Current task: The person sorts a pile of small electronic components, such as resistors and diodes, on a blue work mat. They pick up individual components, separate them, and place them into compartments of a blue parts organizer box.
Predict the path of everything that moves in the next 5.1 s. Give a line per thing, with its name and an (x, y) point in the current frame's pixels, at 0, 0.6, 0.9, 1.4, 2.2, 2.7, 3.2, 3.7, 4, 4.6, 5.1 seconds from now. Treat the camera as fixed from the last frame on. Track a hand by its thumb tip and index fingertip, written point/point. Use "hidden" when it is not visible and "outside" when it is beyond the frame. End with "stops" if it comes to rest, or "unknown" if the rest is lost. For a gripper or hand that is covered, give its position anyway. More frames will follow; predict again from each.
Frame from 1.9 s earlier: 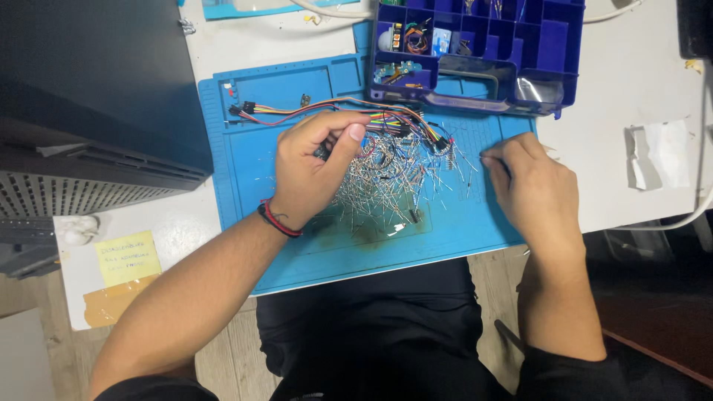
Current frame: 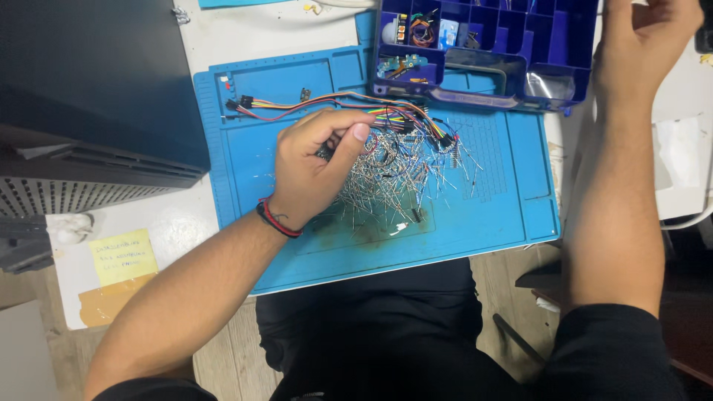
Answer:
small thin-leaded component: (474, 185) (474, 185) (474, 185) (469, 178) (582, 93) hidden hidden hidden hidden hidden hidden
left hand: (361, 128)/(371, 123) (362, 127)/(372, 123) (363, 128)/(373, 122) (361, 127)/(374, 123) (366, 130)/(375, 126) (363, 131)/(374, 126) (359, 126)/(367, 116) (365, 145)/(363, 134) (359, 151)/(312, 157) (351, 168)/(341, 176) (370, 150)/(363, 153)

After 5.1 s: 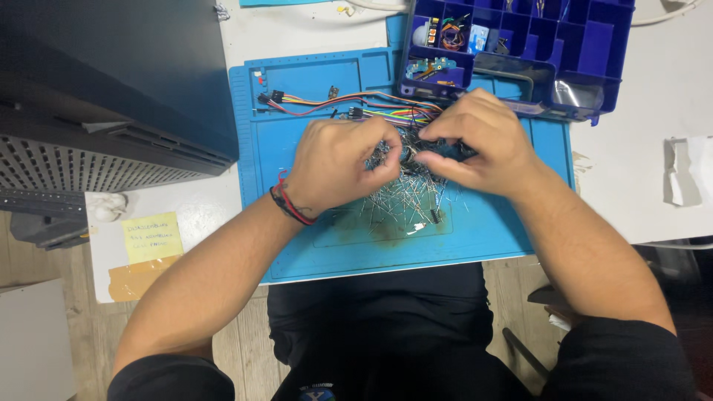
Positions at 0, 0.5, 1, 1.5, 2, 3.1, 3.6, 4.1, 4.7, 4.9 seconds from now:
small axial diode: (401, 156) (407, 153) (419, 144) (413, 143) (416, 140) (412, 134) (412, 138) stops
left hand: (397, 147)/(390, 150) (400, 148)/(394, 156) (413, 151)/(419, 140) (402, 139)/(410, 138) (408, 143)/(417, 140) (399, 135)/(409, 126) (401, 134)/(411, 131) (402, 141)/(407, 129) (402, 138)/(402, 132) (404, 142)/(408, 137)
right hand: (414, 149)/(420, 134) (409, 154)/(412, 148) (419, 141)/(423, 137) (416, 139)/(417, 139) (416, 138)/(419, 136) (408, 133)/(414, 131) (405, 137)/(415, 137) stops

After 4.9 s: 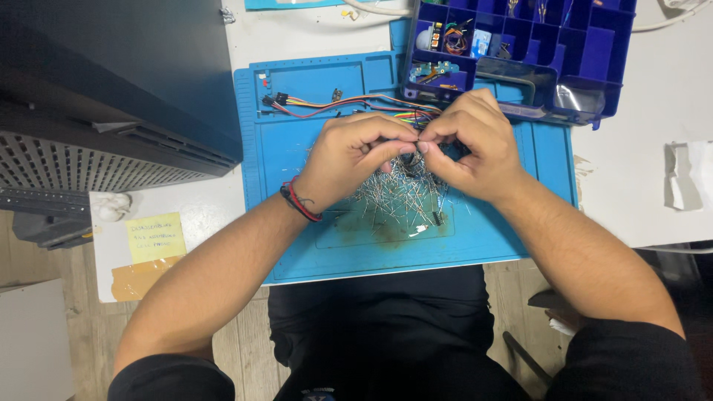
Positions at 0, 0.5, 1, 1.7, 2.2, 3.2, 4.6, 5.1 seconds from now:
left hand: (409, 145)/(412, 141) (409, 147)/(418, 150) (409, 146)/(419, 146) (412, 147)/(418, 140) (408, 143)/(418, 145) (407, 140)/(402, 130) (379, 172)/(360, 169) (383, 161)/(372, 167)
right hand: (415, 139)/(422, 138) (416, 147)/(421, 147) (418, 146)/(424, 141) (420, 144)/(430, 141) (423, 147)/(428, 145) (560, 23)/(581, 26) (430, 131)/(437, 131) (420, 156)/(424, 142)

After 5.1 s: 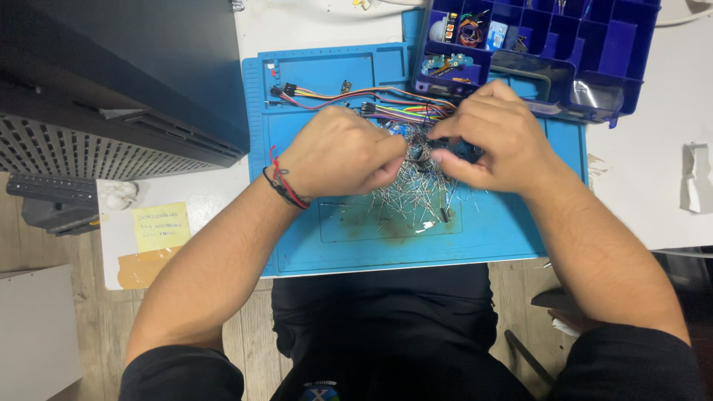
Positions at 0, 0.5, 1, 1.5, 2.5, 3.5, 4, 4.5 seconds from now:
small resistor with wire leads: (408, 146) (418, 145) (424, 143) (427, 134) (429, 129) (429, 140) stops
left hand: (391, 155)/(379, 161) (408, 145)/(407, 149) (415, 141)/(415, 141) (411, 133)/(418, 133) (422, 152)/(426, 125) (416, 142)/(424, 141) (417, 143)/(422, 147) (416, 139)/(418, 144)
right hand: (429, 150)/(434, 136) (413, 182)/(427, 140) (414, 181)/(426, 141) (429, 139)/(430, 127) (428, 127)/(437, 125) (425, 135)/(443, 144) (427, 134)/(448, 145) (426, 138)/(437, 137)

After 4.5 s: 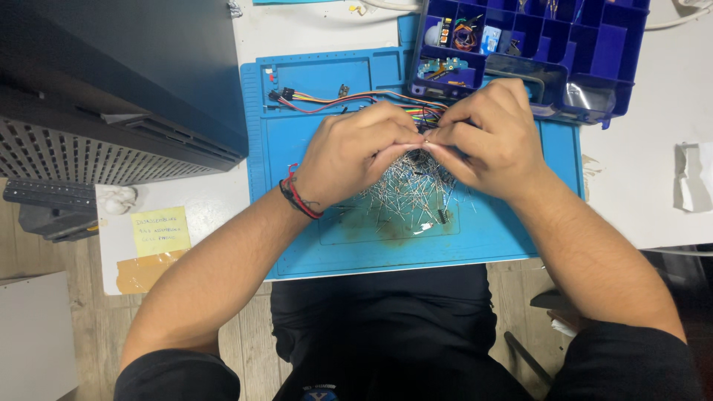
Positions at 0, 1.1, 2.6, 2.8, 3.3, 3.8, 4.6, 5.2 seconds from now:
small resistor with wire leads: (424, 143) (436, 141) (567, 52) hidden hidden hidden hidden hidden
left hand: (413, 141)/(415, 146) (421, 143)/(423, 145) (415, 136)/(419, 108) (416, 138)/(422, 121) stops
right hand: (423, 140)/(433, 139) (445, 165)/(449, 130) (563, 49)/(574, 66) (591, 18)/(597, 46) (576, 42)/(571, 44) (476, 115)/(493, 76) (478, 123)/(488, 88) (475, 112)/(486, 88)

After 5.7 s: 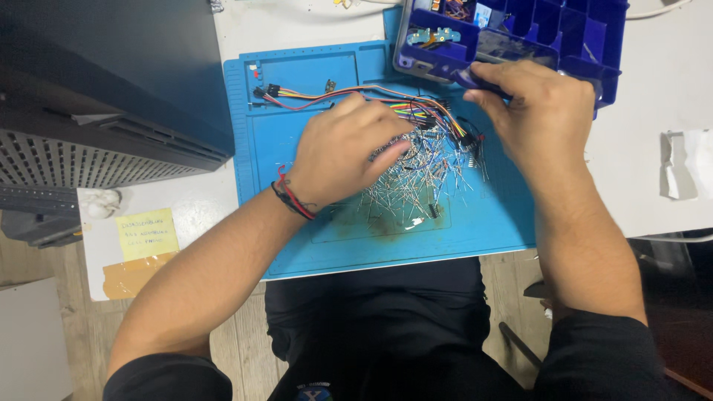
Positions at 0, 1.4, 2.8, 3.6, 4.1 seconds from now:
blue parts organizer box: (513, 33) (515, 33) (508, 48) stops
small component with long leads: hidden hidden (402, 111) (420, 132) (522, 21)
left hand: (409, 147)/(409, 131) (527, 131)/(498, 106) (403, 126)/(393, 112) (417, 142)/(412, 131) (392, 121)/(384, 97)
right hand: (464, 89)/(474, 68) (469, 87)/(484, 63) (459, 110)/(472, 86) (422, 133)/(420, 122) (531, 32)/(545, 52)

